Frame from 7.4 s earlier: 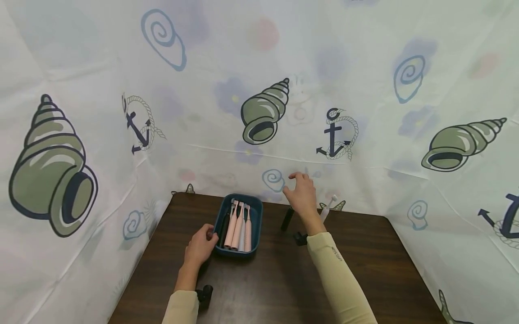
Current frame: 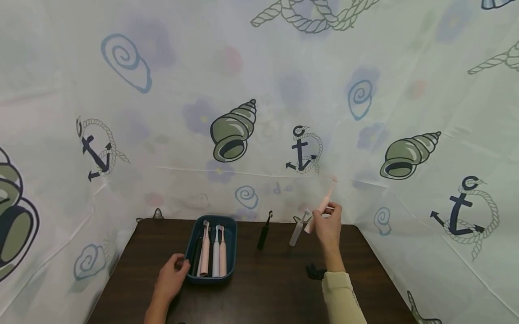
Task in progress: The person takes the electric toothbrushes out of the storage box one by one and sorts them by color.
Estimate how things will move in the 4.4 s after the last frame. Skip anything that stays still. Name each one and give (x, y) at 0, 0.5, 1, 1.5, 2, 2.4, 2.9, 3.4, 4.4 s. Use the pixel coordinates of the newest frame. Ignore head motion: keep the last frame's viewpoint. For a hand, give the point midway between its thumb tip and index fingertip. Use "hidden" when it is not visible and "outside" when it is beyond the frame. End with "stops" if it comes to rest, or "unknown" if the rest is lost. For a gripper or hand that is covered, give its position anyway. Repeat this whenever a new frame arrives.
pink electric toothbrush: (319, 209) (331, 216) (334, 220) (332, 226) (328, 232) (326, 234) stops
right hand: (315, 207) (325, 215) (329, 220) (328, 224) (324, 231) (323, 232) (322, 232) (321, 232) (317, 234)

